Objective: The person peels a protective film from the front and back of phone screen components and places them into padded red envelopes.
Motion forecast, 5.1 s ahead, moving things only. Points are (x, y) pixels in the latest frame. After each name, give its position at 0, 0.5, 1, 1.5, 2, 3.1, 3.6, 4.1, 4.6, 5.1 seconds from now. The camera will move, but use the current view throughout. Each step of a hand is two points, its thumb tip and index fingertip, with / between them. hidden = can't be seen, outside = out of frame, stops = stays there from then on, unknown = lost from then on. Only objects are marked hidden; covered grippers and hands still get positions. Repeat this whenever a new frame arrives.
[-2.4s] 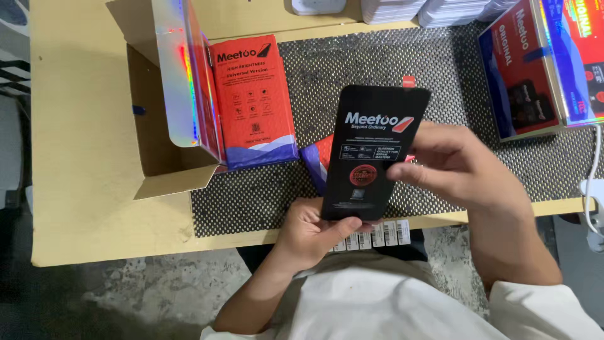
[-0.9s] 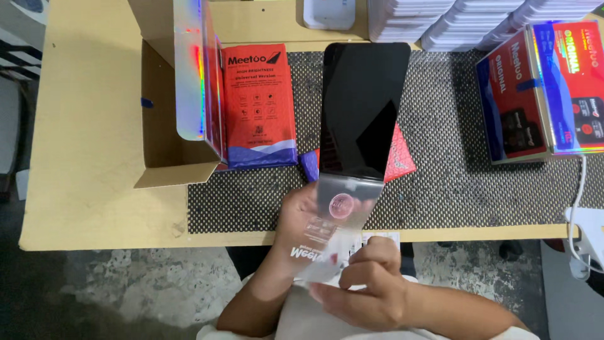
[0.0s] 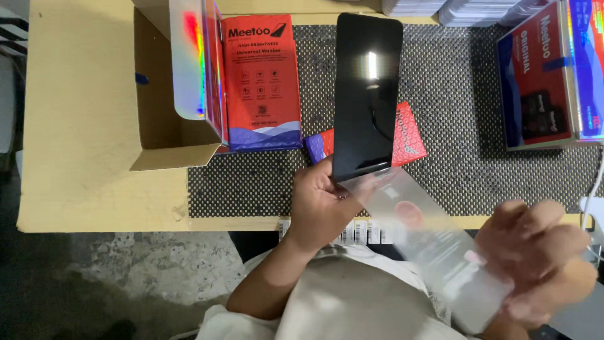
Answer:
Meetoo phone screen: (366, 102) (368, 105) (392, 127) (399, 144) (402, 145) (400, 152) (374, 126) (380, 129) stops
left hand: (376, 181)/(358, 188) (369, 181)/(360, 180) (369, 197)/(372, 186) (373, 213)/(377, 200) (373, 213)/(375, 203) (367, 222)/(369, 215) (356, 204)/(357, 192) (366, 209)/(366, 195) (371, 208)/(371, 201) (373, 213)/(345, 143)
right hand: (506, 308)/(509, 310) (534, 234)/(549, 248) (530, 140)/(531, 129) (505, 91)/(512, 80) (500, 88)/(507, 80) (496, 110)/(479, 68) (407, 190)/(389, 172) (369, 197)/(370, 163) (380, 181)/(375, 163) (372, 186)/(377, 159)

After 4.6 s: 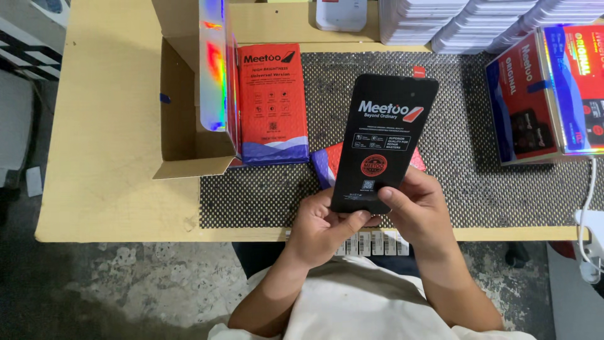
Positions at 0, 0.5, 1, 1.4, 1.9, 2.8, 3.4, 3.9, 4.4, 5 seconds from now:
Meetoo phone screen: (380, 144) (380, 140) (339, 148) (336, 151) (354, 165) (360, 167) (366, 167) (372, 173) (374, 178) (366, 175)
white barcode sticker: (402, 246) (402, 246) (402, 246) (402, 246) (412, 237) (429, 221) (363, 180) (367, 179) (366, 186) (361, 177)
left hand: (373, 213)/(373, 206) (376, 214)/(349, 150) (337, 207)/(354, 164) (342, 229)/(341, 162) (348, 241)/(354, 174) (354, 242)/(365, 180) (354, 241)/(361, 170) (356, 242)/(364, 173) (360, 256)/(365, 182) (349, 269)/(367, 181)
right hand: (381, 189)/(376, 172) (374, 193)/(378, 167) (366, 246)/(381, 207) (413, 258)/(410, 261) (435, 259)/(420, 262) (448, 246)/(431, 238) (354, 187)/(368, 163) (350, 181)/(409, 131) (395, 183)/(470, 133) (417, 209)/(453, 169)

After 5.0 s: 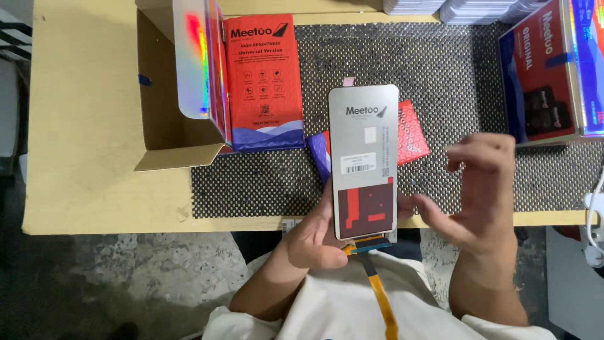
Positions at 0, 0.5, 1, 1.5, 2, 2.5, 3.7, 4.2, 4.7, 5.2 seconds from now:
Meetoo phone screen: (364, 161) (368, 167) (361, 147) (402, 129) (478, 111) (530, 73) (545, 53) (493, 60) (448, 83) hidden
red padded envelope: (404, 137) (404, 137) (404, 137) (404, 137) (365, 138) (374, 139) (404, 139) (402, 129) (402, 120) (416, 132)
left hand: (345, 260)/(365, 167) (379, 246)/(376, 176) (368, 205)/(354, 139) (379, 181)/(378, 134) (368, 198)/(379, 154) (390, 179)/(381, 132) (406, 172)/(398, 99) (411, 163)/(384, 79) (410, 162)/(378, 75) (414, 177)/(369, 84)
right hand: (418, 195)/(459, 153) (388, 229)/(414, 192) (375, 216)/(375, 162) (387, 176)/(386, 151) (464, 144)/(470, 123) (503, 114)/(521, 100) (522, 91)/(550, 58) (475, 101)/(485, 74) (466, 111)/(458, 92) (423, 164)/(416, 130)

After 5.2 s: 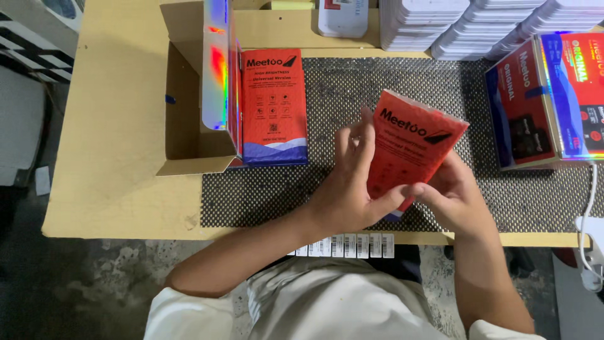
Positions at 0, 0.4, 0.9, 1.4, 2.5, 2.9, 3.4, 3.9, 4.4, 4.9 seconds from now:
Meetoo phone screen: hidden hidden hidden hidden hidden (463, 204) (496, 168) (421, 189) (363, 172) (359, 148)
red padded envelope: (408, 154) (454, 132) (444, 143) (451, 148) (447, 153) stops
red padded envelope: (274, 107) (274, 107) (274, 107) (292, 144) (382, 199) (376, 198) (372, 207) (383, 183) stops
left hand: (408, 195)/(367, 112) (328, 190)/(320, 140) (294, 183)/(280, 146) (267, 180)/(266, 167) (352, 232)/(342, 169) (350, 227)/(342, 163) (361, 239)/(337, 205) (331, 211)/(347, 179) (359, 229)/(364, 174) (356, 211)/(348, 153)
right hand: (417, 184)/(411, 154) (477, 138)/(489, 98) (414, 170)/(455, 124) (425, 170)/(464, 141) (445, 208)/(436, 196) (470, 212)/(468, 220) (538, 193)/(521, 164) (473, 172)/(466, 192) (409, 170)/(419, 131) (373, 204)/(379, 200)

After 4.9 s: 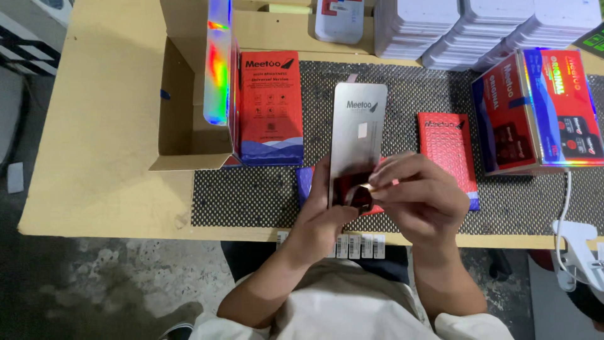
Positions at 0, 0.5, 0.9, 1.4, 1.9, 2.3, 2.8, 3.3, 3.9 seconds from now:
Meetoo phone screen: (357, 146) (364, 137) (367, 134) (335, 126) (343, 136) (342, 135) (344, 134) (364, 148) (374, 155)
left hand: (352, 209)/(345, 151) (355, 199)/(354, 152) (358, 200)/(356, 151) (341, 208)/(320, 133) (326, 203)/(330, 134) (329, 202)/(329, 136) (339, 208)/(334, 144) (364, 208)/(353, 156) (344, 226)/(350, 216)
right hand: (371, 199)/(378, 196) (354, 188)/(365, 176) (362, 196)/(377, 180) (350, 246)/(370, 239) (344, 235)/(341, 235) (348, 244)/(342, 248) (383, 276)/(384, 270) (369, 199)/(376, 150) (388, 187)/(382, 161)

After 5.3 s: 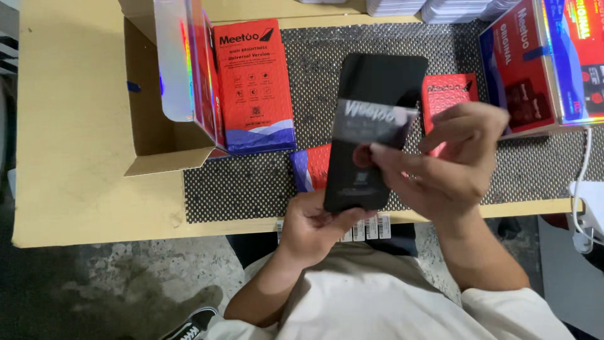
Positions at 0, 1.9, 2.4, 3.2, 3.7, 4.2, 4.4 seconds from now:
Meetoo phone screen: (373, 132) (363, 118) (382, 136) (383, 139) (371, 123) (380, 125) (384, 127)
left hand: (364, 212)/(365, 206) (350, 194)/(349, 187) (359, 207)/(361, 195) (359, 216)/(358, 215) (353, 204)/(355, 194) (366, 209)/(368, 194) (363, 206)/(367, 193)
right hand: (378, 149)/(386, 150) (496, 191)/(494, 193) (465, 75)/(471, 67) (453, 145)/(418, 108) (396, 174)/(381, 159) (373, 190)/(374, 168) (377, 185)/(376, 176)

